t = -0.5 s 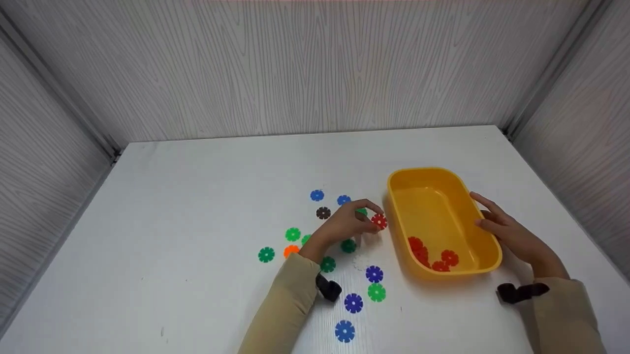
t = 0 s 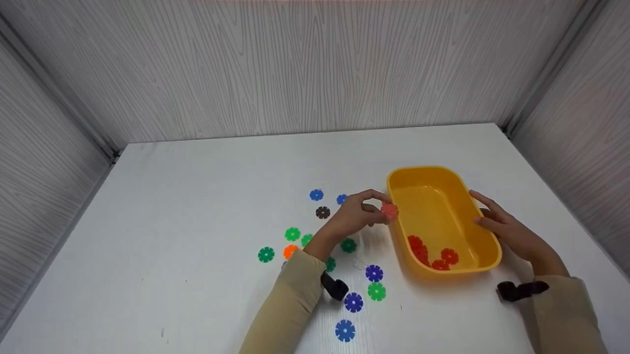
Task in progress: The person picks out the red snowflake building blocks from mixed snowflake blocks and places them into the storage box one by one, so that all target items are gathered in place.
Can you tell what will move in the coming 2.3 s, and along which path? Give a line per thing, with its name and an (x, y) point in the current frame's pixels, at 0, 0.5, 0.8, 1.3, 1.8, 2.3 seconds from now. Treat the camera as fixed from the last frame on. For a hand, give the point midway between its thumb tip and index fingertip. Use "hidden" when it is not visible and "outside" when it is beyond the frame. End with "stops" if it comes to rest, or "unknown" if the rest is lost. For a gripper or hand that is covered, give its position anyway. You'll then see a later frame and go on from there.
red snowflake block: (390, 211) (429, 217) (442, 222) (445, 225) (433, 254) hidden
left hand: (388, 205) (427, 212) (440, 217) (443, 220) (443, 225) (426, 218)

